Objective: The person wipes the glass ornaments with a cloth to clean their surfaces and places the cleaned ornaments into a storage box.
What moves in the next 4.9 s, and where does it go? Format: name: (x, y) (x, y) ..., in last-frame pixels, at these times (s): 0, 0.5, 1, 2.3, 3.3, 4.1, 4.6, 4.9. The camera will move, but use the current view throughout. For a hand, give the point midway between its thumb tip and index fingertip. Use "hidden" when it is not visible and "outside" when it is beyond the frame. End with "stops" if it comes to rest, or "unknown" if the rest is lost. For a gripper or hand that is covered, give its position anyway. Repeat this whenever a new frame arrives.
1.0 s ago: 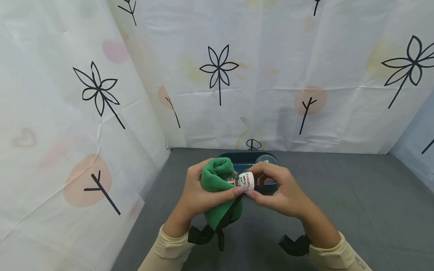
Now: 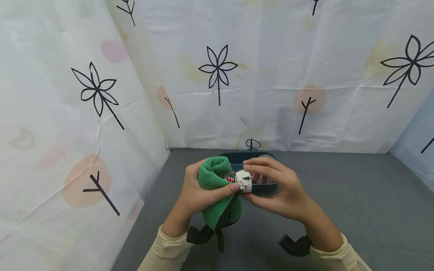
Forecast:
small snow globe with white base and red figure: (237, 180) (238, 180) (238, 180) (238, 181) (266, 171) (250, 176) (248, 179) (247, 181)
right hand: (245, 182) (249, 182) (246, 186) (245, 184) (262, 172) (250, 178) stops

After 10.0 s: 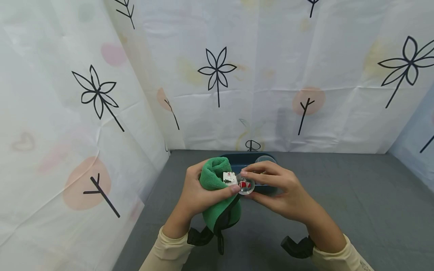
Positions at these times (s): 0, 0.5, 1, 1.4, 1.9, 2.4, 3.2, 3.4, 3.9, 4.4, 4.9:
small snow globe with white base and red figure: (239, 182) (238, 180) (239, 181) (239, 182) (241, 184) (240, 182) (239, 183) (239, 183) (240, 181) (240, 181) (253, 170)
left hand: (231, 181) (230, 178) (231, 179) (231, 179) (233, 181) (232, 180) (232, 182) (232, 181) (232, 179) (228, 178) (224, 175)
right hand: (245, 187) (244, 182) (245, 182) (243, 184) (244, 189) (244, 187) (243, 185) (243, 186) (243, 187) (245, 186) (256, 174)

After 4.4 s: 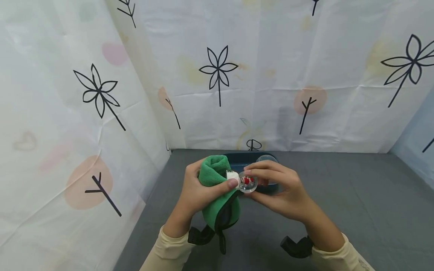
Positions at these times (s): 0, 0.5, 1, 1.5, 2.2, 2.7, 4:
green cloth: (218, 190) (216, 188) (216, 187) (214, 185) (206, 178) (203, 175) (208, 181)
small snow globe with white base and red figure: (242, 181) (255, 169) (246, 162) (235, 160) (232, 159) (231, 161) (231, 166)
left hand: (229, 177) (226, 174) (226, 174) (223, 176) (214, 167) (211, 166) (221, 173)
right hand: (246, 185) (257, 173) (247, 164) (235, 159) (229, 157) (230, 160) (229, 164)

